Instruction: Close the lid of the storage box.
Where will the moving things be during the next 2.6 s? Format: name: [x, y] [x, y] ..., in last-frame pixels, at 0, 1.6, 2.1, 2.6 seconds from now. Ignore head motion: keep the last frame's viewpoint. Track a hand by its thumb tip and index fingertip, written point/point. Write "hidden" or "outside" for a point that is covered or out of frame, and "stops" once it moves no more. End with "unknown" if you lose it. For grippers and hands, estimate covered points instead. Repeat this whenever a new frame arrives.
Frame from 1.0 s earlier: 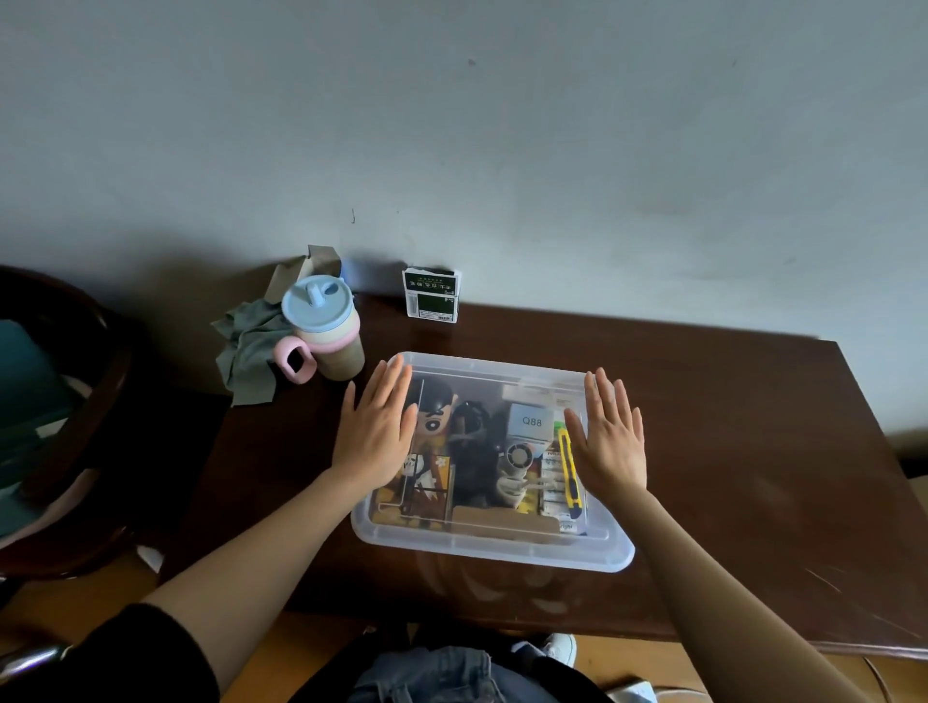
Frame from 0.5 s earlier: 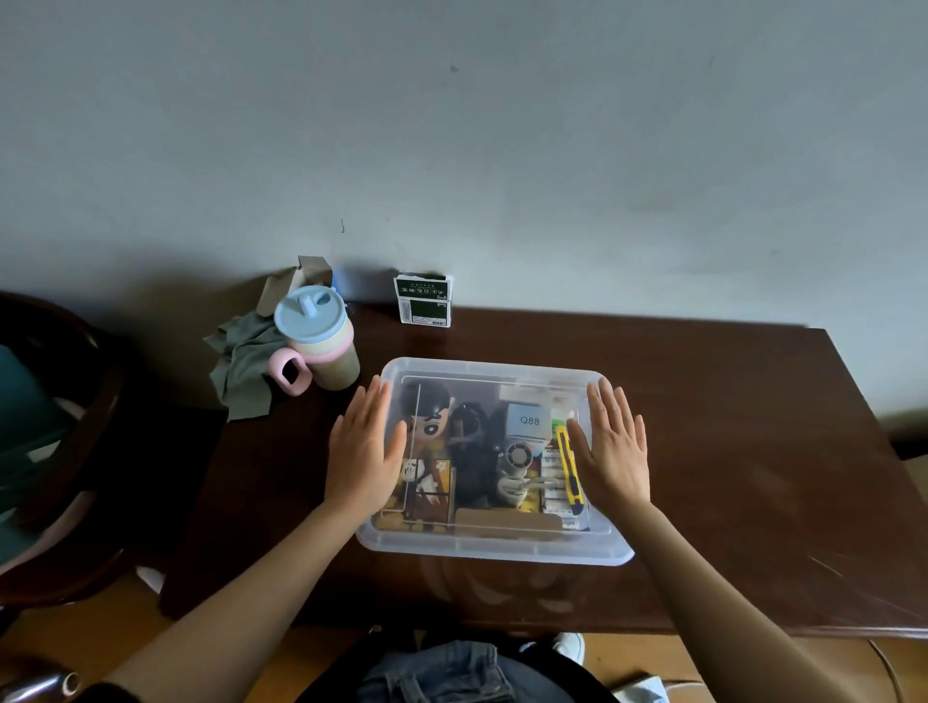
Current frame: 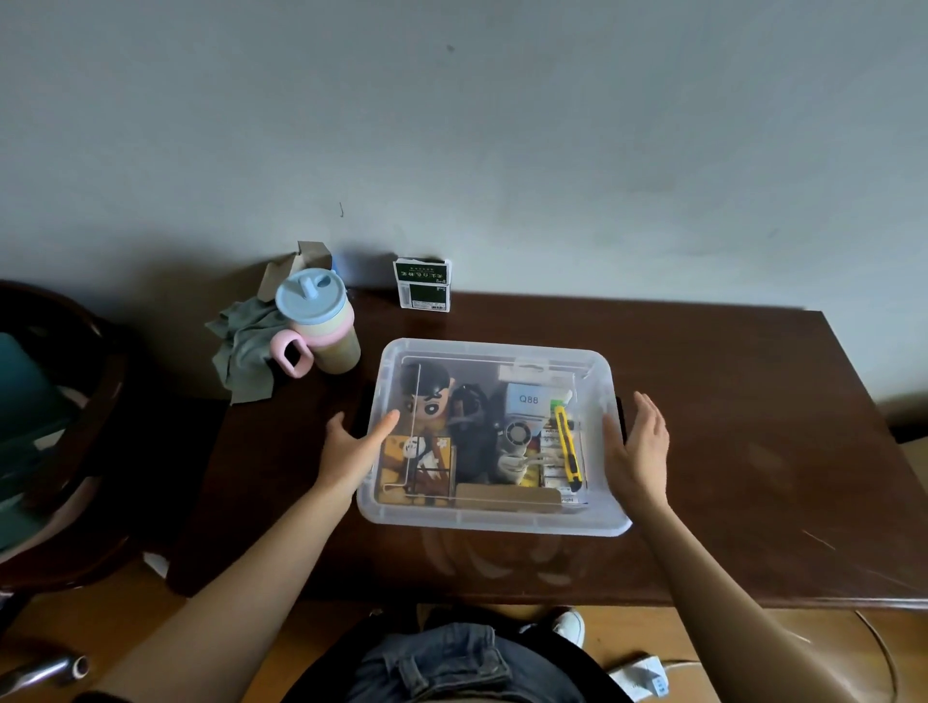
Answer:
left hand: [393, 411]/[343, 411] [369, 396]/[367, 393] [353, 388]/[365, 382] [359, 388]/[378, 410]
right hand: [610, 412]/[637, 392] [600, 432]/[606, 407] [646, 387]/[589, 384] [634, 399]/[609, 395]

